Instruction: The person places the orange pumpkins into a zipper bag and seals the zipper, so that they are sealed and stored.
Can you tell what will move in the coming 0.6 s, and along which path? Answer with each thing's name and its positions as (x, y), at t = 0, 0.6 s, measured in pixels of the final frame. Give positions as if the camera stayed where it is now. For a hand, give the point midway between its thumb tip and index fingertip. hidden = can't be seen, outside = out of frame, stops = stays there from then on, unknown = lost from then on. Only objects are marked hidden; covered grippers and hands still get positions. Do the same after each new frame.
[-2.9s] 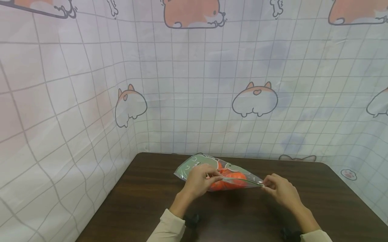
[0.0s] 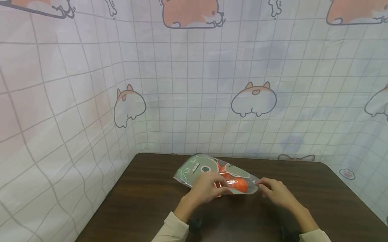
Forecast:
left hand: (227, 187) (232, 198)

